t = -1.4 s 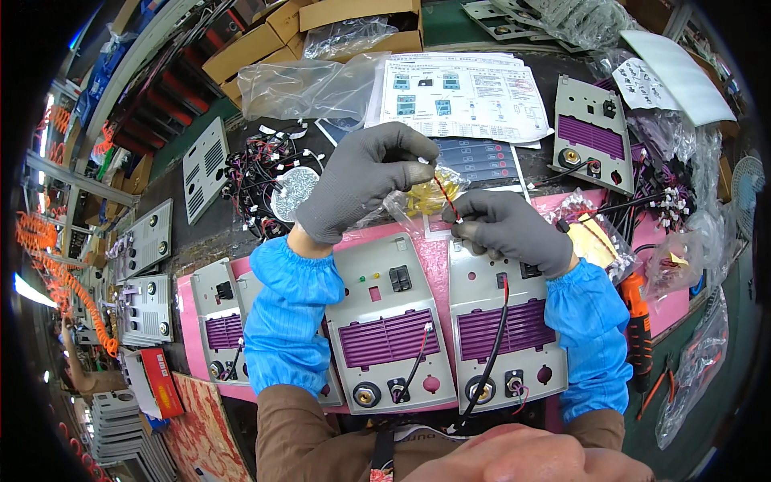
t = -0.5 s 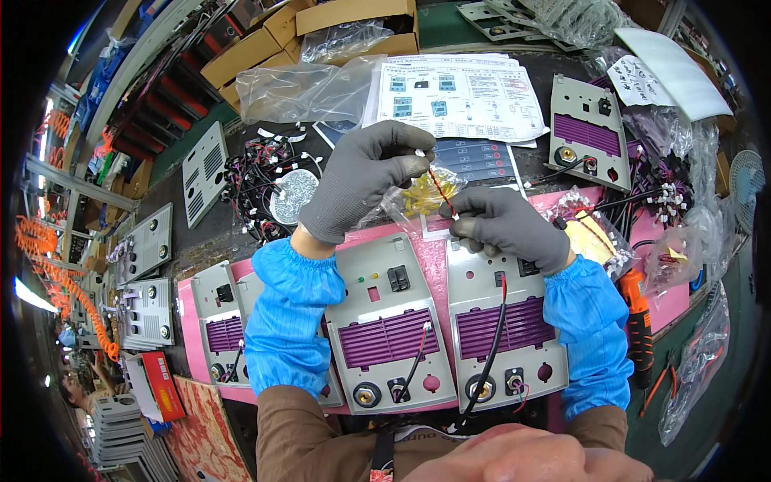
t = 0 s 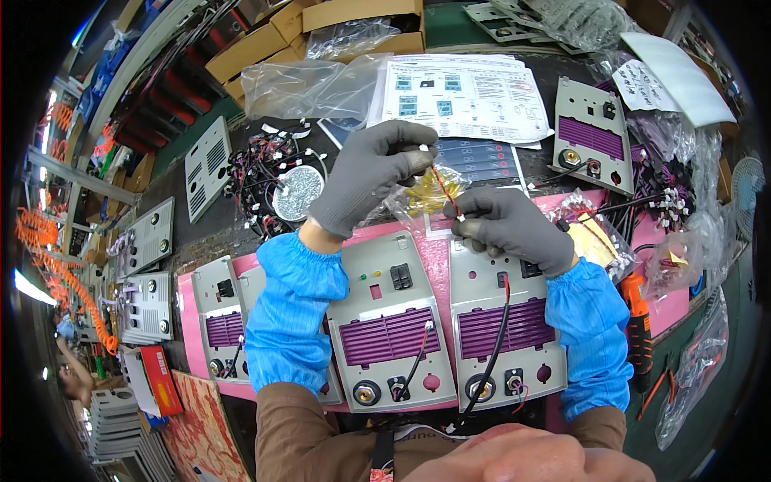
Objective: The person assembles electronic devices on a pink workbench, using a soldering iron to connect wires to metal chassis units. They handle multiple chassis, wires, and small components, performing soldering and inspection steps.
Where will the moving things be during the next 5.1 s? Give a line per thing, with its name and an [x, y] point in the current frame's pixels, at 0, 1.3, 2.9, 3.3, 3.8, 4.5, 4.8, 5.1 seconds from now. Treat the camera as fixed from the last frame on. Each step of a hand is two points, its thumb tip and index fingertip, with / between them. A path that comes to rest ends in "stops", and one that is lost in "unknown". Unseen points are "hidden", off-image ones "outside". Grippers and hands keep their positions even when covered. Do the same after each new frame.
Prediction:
short red-black twisted wire with white connectors: [442, 184] [447, 181] [448, 186] [448, 165] [483, 164] [471, 162] [464, 154] [467, 160]
left hand: [428, 158]/[431, 138] [427, 146]/[437, 130] [427, 150]/[440, 133] [419, 130]/[431, 119] [454, 181]/[461, 168] [465, 179]/[482, 176] [466, 163]/[476, 164] [461, 164]/[468, 161]
right hand: [463, 228]/[451, 218] [466, 228]/[455, 218] [467, 235]/[455, 223] [482, 198]/[466, 187] [518, 158]/[504, 142] [471, 202]/[459, 182] [470, 209]/[458, 210] [465, 208]/[453, 213]

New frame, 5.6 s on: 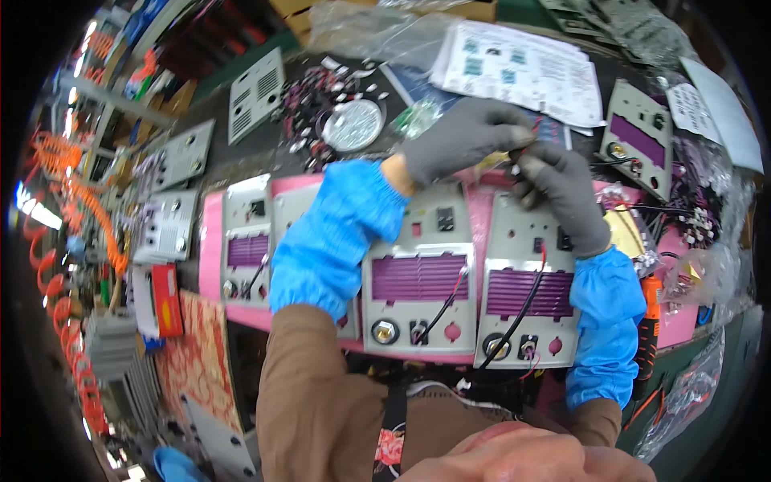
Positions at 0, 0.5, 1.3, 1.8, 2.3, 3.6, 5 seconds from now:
short red-black twisted wire with white connectors: [532, 133] [511, 150] [470, 152] [442, 155] [438, 155] [435, 158] [433, 161]
left hand: [528, 138]/[527, 136] [461, 133]/[459, 110] [417, 208]/[423, 196] [428, 211]/[429, 200] [431, 209]/[429, 197] stops
right hand: [525, 160]/[514, 165] [505, 172]/[497, 173] [512, 174]/[502, 170] [437, 180]/[433, 173] [436, 176]/[432, 172] [434, 177]/[428, 172] [430, 180]/[428, 171]

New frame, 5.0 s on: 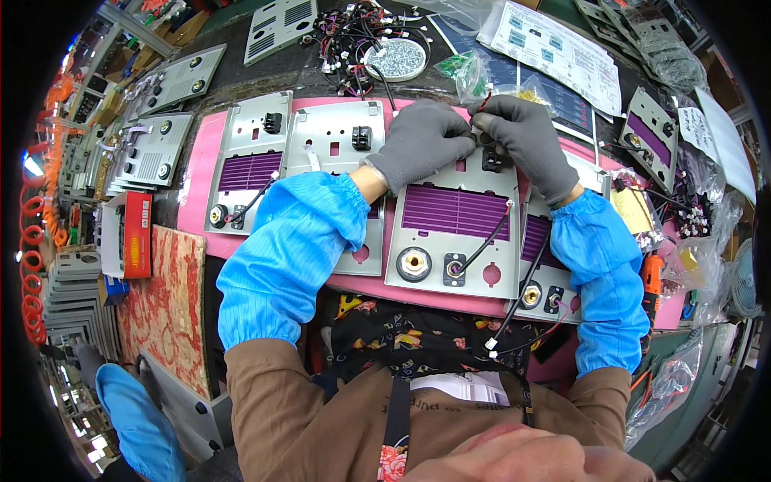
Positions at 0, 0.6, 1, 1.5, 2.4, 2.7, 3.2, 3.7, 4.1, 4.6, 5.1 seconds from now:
short red-black twisted wire with white connectors: [484, 104] [485, 117] [482, 125] [480, 132] [484, 152] [488, 162] [486, 186] [487, 181] [492, 178] hidden hidden
left hand: [468, 146]/[459, 140] [468, 146]/[458, 142] [470, 149]/[460, 139] [477, 151]/[463, 141] [474, 152]/[469, 125] [476, 157]/[474, 131] [478, 157]/[478, 141] [474, 157]/[475, 142] [479, 153]/[477, 140] [495, 140]/[474, 135] [484, 133]/[471, 124]
right hand: [480, 120]/[475, 113] [483, 126]/[474, 118] [482, 130]/[472, 122] [484, 133]/[474, 123] [485, 145]/[471, 125] [490, 153]/[477, 140] [505, 150]/[503, 138] [491, 149]/[496, 153] [494, 152]/[502, 154] [506, 135]/[506, 136] [507, 126]/[501, 123]

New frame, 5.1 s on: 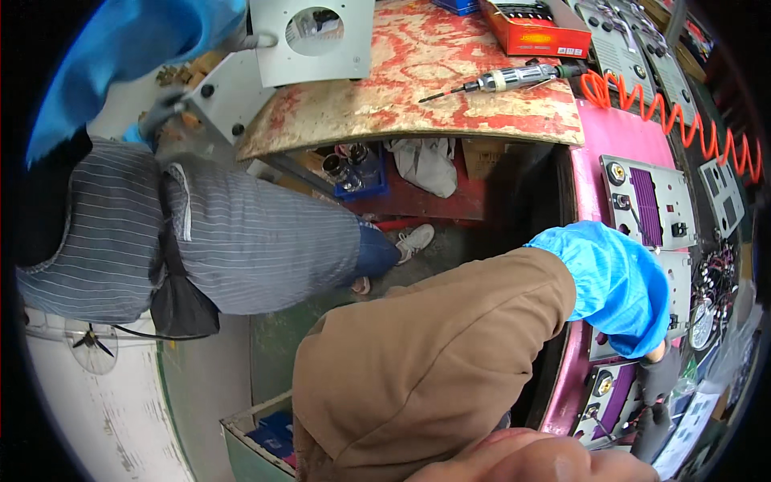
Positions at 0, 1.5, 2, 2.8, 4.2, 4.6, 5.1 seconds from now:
short red-black twisted wire with white connectors: hidden [639, 414] [642, 437] stops
left hand: [650, 400]/[653, 386] [667, 383]/[666, 385] [671, 385]/[662, 391] stops
right hand: [648, 413]/[648, 407] [641, 402]/[645, 393] [647, 447]/[656, 435] unknown

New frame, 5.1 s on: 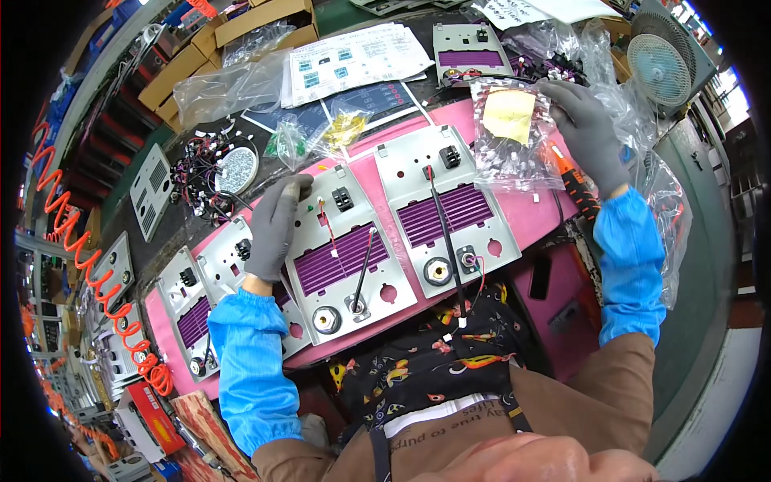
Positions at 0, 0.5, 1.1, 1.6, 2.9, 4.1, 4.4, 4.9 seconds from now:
clear bag of wires with yellow label: [511, 133] [507, 128] [519, 124] [497, 117] [532, 128] stops
red-black twisted wire with white connectors: hidden hidden hidden hidden hidden [436, 82] [381, 101] [309, 166]
left hand: [293, 187]/[306, 181] [249, 170]/[259, 153] [509, 153]/[497, 145] [515, 163]/[520, 128] [516, 160]/[512, 102] [418, 142]/[416, 138] [356, 178]/[351, 178] [284, 129]/[299, 126]
right hand: [554, 110]/[546, 87] [525, 175]/[521, 158] [517, 198]/[517, 184] [481, 129]/[479, 104] [524, 131]/[518, 107] [443, 77]/[417, 76] [369, 146]/[357, 156] [333, 200]/[336, 212]

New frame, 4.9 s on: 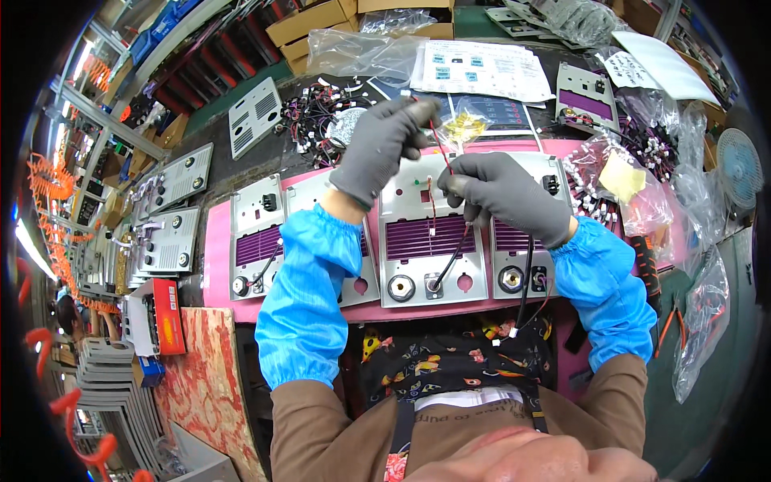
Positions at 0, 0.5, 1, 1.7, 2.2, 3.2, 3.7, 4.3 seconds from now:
red-black twisted wire with white connectors: [440, 145] [428, 134] [426, 134] [428, 143] [425, 146] [426, 147] [424, 149] [423, 153]
left hand: [428, 104]/[438, 108] [392, 92]/[407, 90] [383, 98]/[393, 91] [386, 96]/[404, 96] [383, 95]/[406, 97] [376, 95]/[400, 104] stops
right hand: [453, 181]/[448, 193] [455, 167]/[447, 180] [461, 169]/[447, 170] [455, 184]/[443, 181] [454, 189]/[440, 187] stops

